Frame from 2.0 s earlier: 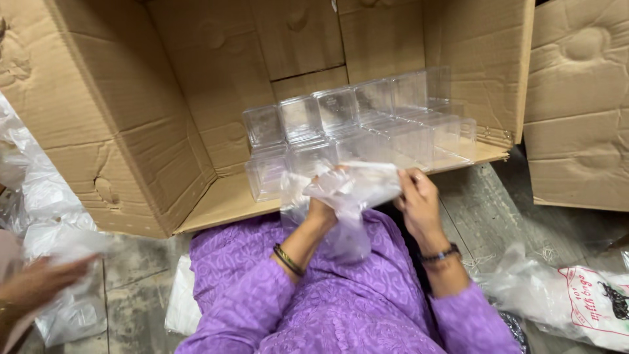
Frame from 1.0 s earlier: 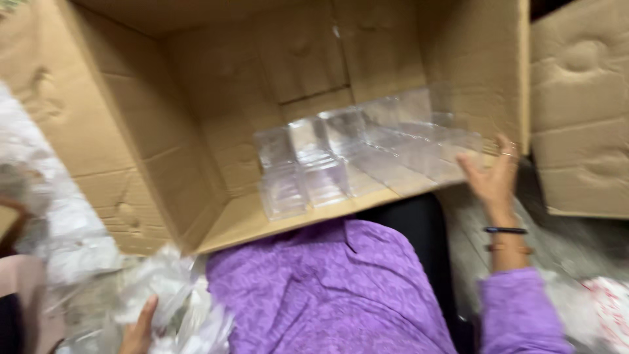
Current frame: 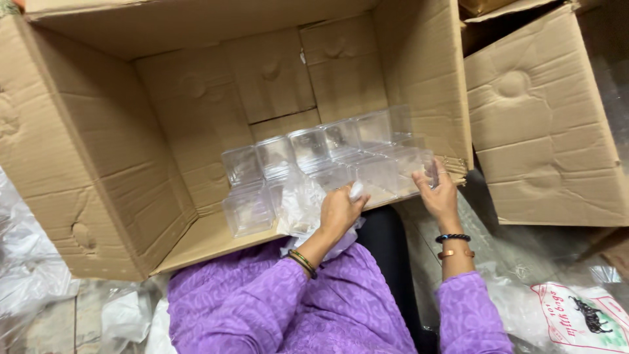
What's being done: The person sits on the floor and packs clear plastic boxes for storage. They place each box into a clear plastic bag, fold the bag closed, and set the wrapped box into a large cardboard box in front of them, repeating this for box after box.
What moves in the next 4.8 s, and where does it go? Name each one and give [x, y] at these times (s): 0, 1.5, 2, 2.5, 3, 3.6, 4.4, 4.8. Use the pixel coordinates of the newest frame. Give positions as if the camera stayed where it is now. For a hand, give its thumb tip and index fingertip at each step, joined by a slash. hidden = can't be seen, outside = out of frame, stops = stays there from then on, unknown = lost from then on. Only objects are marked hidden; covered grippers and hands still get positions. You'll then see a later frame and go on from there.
bunch of clear plastic bags: [307, 211] [276, 274] [252, 298] [232, 239] [236, 251] outside [218, 292] [235, 290]
clear plastic bag: hidden [296, 295] [294, 298] [286, 258] [289, 260] [145, 296] [106, 340] [106, 340]
clear plastic box: hidden [295, 206] [295, 206] [295, 206] [291, 233] [143, 293] [111, 333] [111, 333]
left hand: [367, 196]/[353, 184] [283, 244]/[286, 245] [258, 256]/[262, 252] [271, 207]/[272, 199] [271, 220]/[278, 224] [128, 318]/[145, 307] [208, 263]/[208, 242] [260, 259]/[253, 262]
right hand: [414, 171]/[433, 156] [304, 241]/[303, 247] [321, 246]/[319, 239] [319, 197]/[318, 198] [320, 216]/[309, 211] [264, 261]/[263, 257] [239, 266]/[238, 258] [286, 244]/[285, 248]

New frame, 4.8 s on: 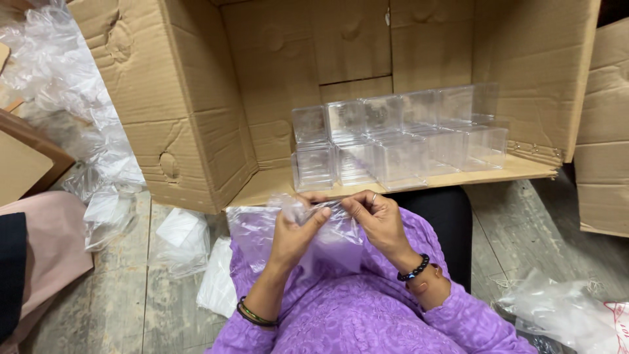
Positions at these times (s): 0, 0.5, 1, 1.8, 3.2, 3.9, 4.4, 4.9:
bunch of clear plastic bags: [295, 236] [303, 245] [332, 186] [252, 302] [289, 145] [223, 223] [247, 230] [260, 239]
clear plastic bag: [332, 241] [344, 245] [386, 188] [228, 229] hidden hidden hidden hidden
clear plastic box: [403, 164] [403, 164] [391, 171] [233, 220] hidden hidden hidden hidden
left hand: [322, 212]/[314, 214] [316, 205]/[321, 203] [368, 157]/[370, 176] [225, 259]/[237, 247] [342, 129]/[318, 141] [300, 182]/[273, 188] [286, 192]/[279, 195] [298, 200]/[288, 202]
right hand: [347, 203]/[344, 207] [390, 211]/[387, 208] [422, 159]/[418, 168] [298, 244]/[302, 246] [436, 125]/[453, 93] [431, 176]/[448, 132] [483, 141]/[514, 127] [471, 105]/[495, 73]

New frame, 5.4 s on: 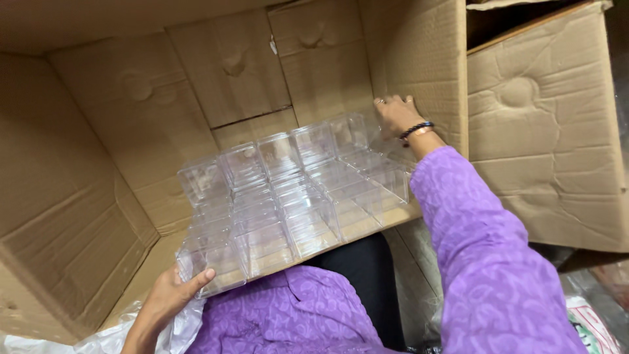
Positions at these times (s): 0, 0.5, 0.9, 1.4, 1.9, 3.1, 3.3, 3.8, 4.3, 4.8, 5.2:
bunch of clear plastic bags: [172, 329] [180, 327] [187, 322] [179, 335] [213, 301] [213, 341] [209, 343] [202, 289] [214, 349] outside outside
clear plastic bag: hidden hidden hidden hidden hidden [218, 352] [216, 352] [211, 256] [170, 317] [205, 353] [65, 330]
clear plastic box: hidden hidden hidden hidden [212, 254] [212, 254] [212, 254] [215, 246] [175, 320] outside [65, 330]
left hand: [211, 273]/[201, 265] [213, 267]/[208, 260] [215, 270]/[208, 258] [207, 277]/[202, 264] [178, 275]/[200, 252] [209, 300]/[210, 300] [217, 293]/[224, 306] [196, 230]/[200, 221] [172, 291]/[177, 298] outside/[194, 349] [91, 326]/[88, 344]
right hand: [384, 135]/[378, 98] [405, 191]/[413, 183] [349, 127]/[356, 93] [354, 157]/[360, 128] [238, 294]/[240, 271] [235, 293]/[233, 293] [236, 289]/[235, 296] [244, 222]/[250, 215] [225, 283]/[226, 284] [172, 336]/[177, 333] [203, 313]/[204, 300]

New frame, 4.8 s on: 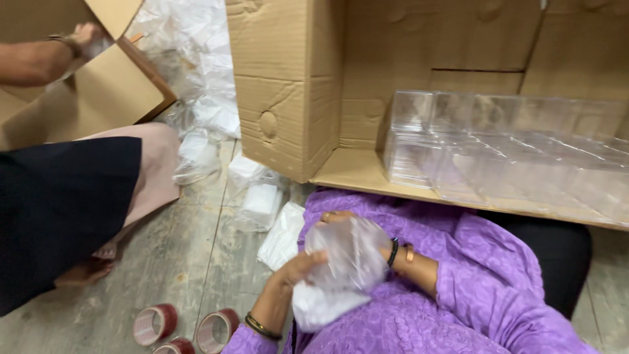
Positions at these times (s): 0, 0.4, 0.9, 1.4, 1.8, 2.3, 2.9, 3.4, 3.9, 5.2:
bunch of clear plastic bags: [324, 305] [279, 250] [344, 222] [380, 232] [388, 225] [386, 242] [357, 256] [413, 222] [393, 258] [318, 209]
clear plastic bag: [346, 254] [256, 185] [259, 184] [259, 184] [259, 184] [259, 184] [259, 184] [259, 184] [259, 184] hidden
clear plastic bag: hidden hidden hidden hidden hidden [404, 252] [410, 260] [449, 198] [390, 212] [255, 186]
clear plastic box: [346, 254] [256, 185] [259, 182] [259, 182] [259, 182] [259, 182] [259, 182] [259, 182] [259, 182] hidden
clear plastic box: [464, 179] [464, 179] [464, 179] [464, 179] [464, 179] [464, 179] [464, 179] [457, 183] [402, 210] [257, 184]
left hand: [319, 250]/[327, 249] [268, 192]/[257, 204] [309, 179]/[330, 180] [376, 198]/[381, 186] [388, 201]/[384, 191] [393, 203]/[392, 201] [380, 221]/[384, 221] [421, 173]/[430, 167] [390, 200]/[400, 195] [306, 189]/[318, 173]
right hand: [330, 226]/[332, 227] [361, 222]/[363, 213] [356, 213]/[355, 203] [404, 198]/[399, 194] [405, 200]/[402, 194] [415, 202]/[410, 209] [458, 232]/[457, 226] [495, 178]/[490, 184] [460, 202]/[451, 196] [349, 218]/[348, 196]

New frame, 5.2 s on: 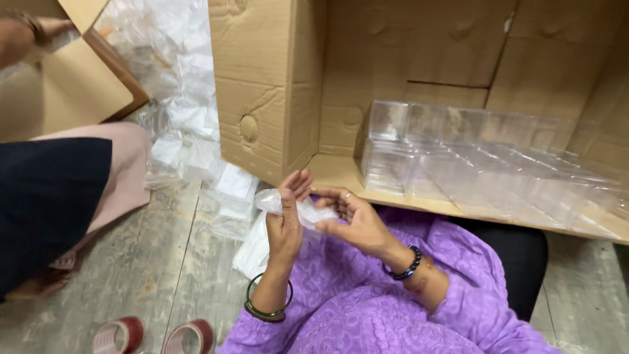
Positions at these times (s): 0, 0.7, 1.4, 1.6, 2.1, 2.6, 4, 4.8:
bunch of clear plastic bags: [300, 211] [356, 207] [372, 226] [376, 232] [361, 256] [407, 234] [260, 258] [378, 219]
clear plastic bag: hidden hidden [394, 235] [396, 240] [413, 260] [452, 202] [245, 206] [255, 210]
clear plastic box: hidden [491, 191] [491, 191] [491, 191] [491, 191] [468, 203] [247, 203] [255, 205]
left hand: [289, 192]/[300, 177] [361, 192]/[361, 191] [382, 205]/[377, 203] [383, 205]/[377, 218] [392, 210]/[399, 214] [440, 193]/[448, 179] [256, 214]/[240, 222] [397, 216]/[395, 203]
right hand: [330, 220]/[329, 200] [385, 223]/[401, 201] [405, 211]/[401, 209] [407, 213]/[402, 216] [464, 238]/[465, 234] [494, 200]/[488, 208] [374, 230]/[376, 229] [416, 214]/[414, 208]

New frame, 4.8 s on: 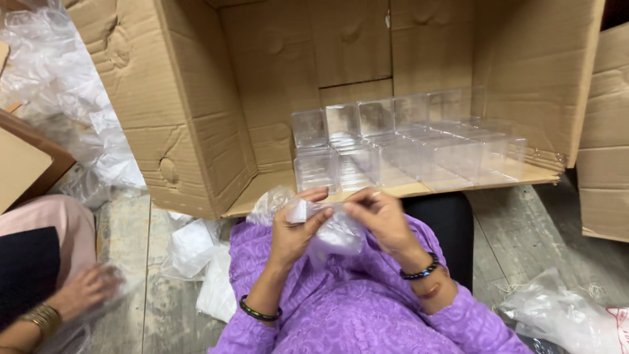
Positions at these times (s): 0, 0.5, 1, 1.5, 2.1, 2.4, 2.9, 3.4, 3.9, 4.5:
bunch of clear plastic bags: [314, 221] [320, 231] [319, 232] [316, 274] [382, 222] [387, 231] [357, 281] [220, 277] [213, 286] [310, 224]
clear plastic bag: hidden [344, 238] [339, 239] [370, 264] [440, 181] [428, 190] [422, 262] [175, 248] [191, 231] [191, 233]
clear plastic box: [454, 163] [454, 163] [454, 163] [454, 163] [444, 172] [430, 183] [420, 254] [175, 248] [190, 229] [187, 228]
left hand: [328, 213]/[325, 201] [334, 213]/[321, 215] [331, 212]/[333, 214] [332, 230]/[343, 238] [406, 157]/[409, 152] [401, 161]/[401, 171] [384, 235]/[396, 238] [166, 230]/[178, 238] [209, 233]/[196, 244] [294, 194]/[310, 184]
right hand: [348, 207]/[345, 201] [353, 211]/[350, 207] [357, 209]/[354, 214] [396, 229]/[397, 230] [465, 159]/[462, 159] [451, 180]/[445, 176] [411, 217]/[405, 216] [459, 165]/[505, 131] [355, 181]/[388, 146] [343, 230]/[342, 211]

